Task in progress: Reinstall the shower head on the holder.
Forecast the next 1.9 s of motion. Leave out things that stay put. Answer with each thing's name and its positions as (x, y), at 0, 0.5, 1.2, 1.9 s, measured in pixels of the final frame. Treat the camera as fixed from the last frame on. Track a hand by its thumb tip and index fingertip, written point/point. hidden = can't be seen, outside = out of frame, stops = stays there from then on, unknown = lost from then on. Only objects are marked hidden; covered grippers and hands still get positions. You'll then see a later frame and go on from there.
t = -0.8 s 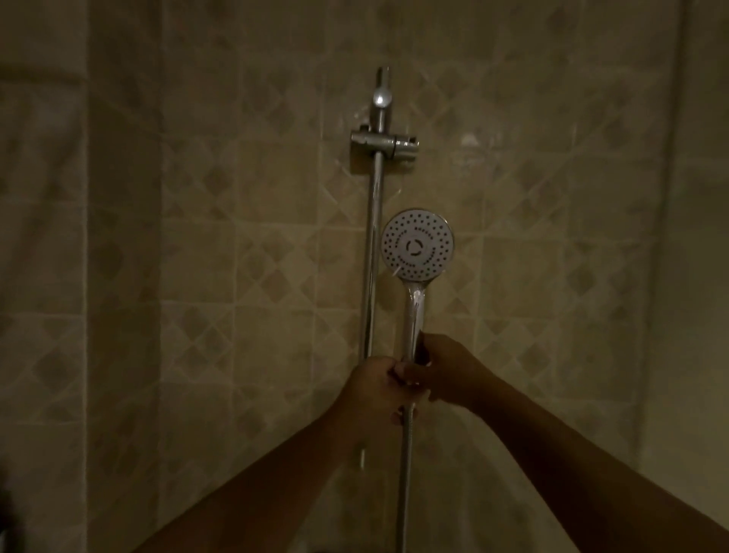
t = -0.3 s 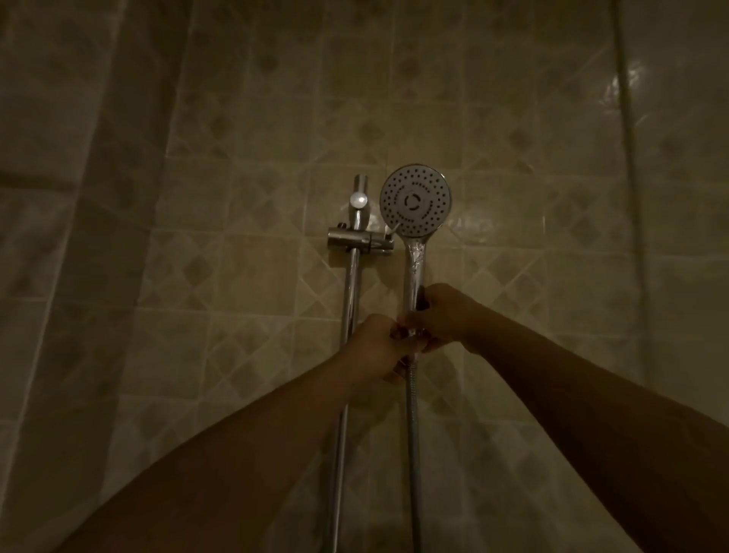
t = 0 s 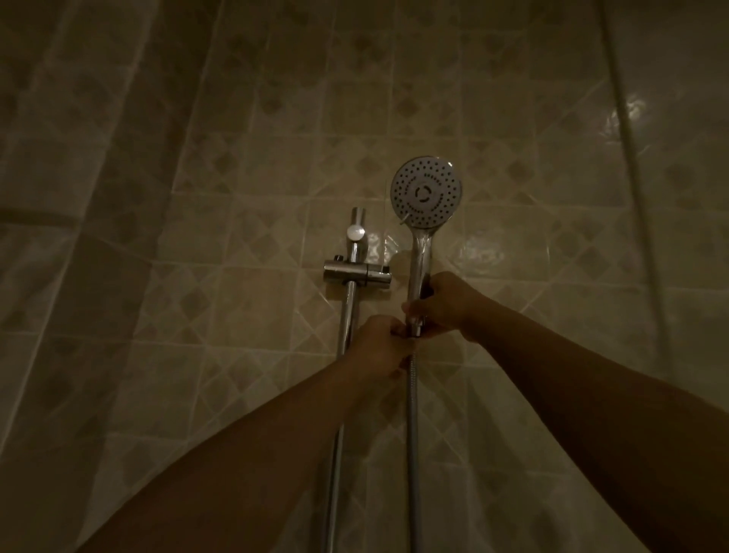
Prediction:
chrome handheld shower head: (425, 220) (411, 178) (421, 170) (414, 162)
left hand: (419, 340)/(415, 344) (396, 314)/(404, 317) (393, 323)/(399, 296) (397, 306)/(397, 277)
right hand: (405, 309)/(412, 303) (392, 259)/(400, 247) (388, 250)/(395, 239) (385, 243)/(390, 232)

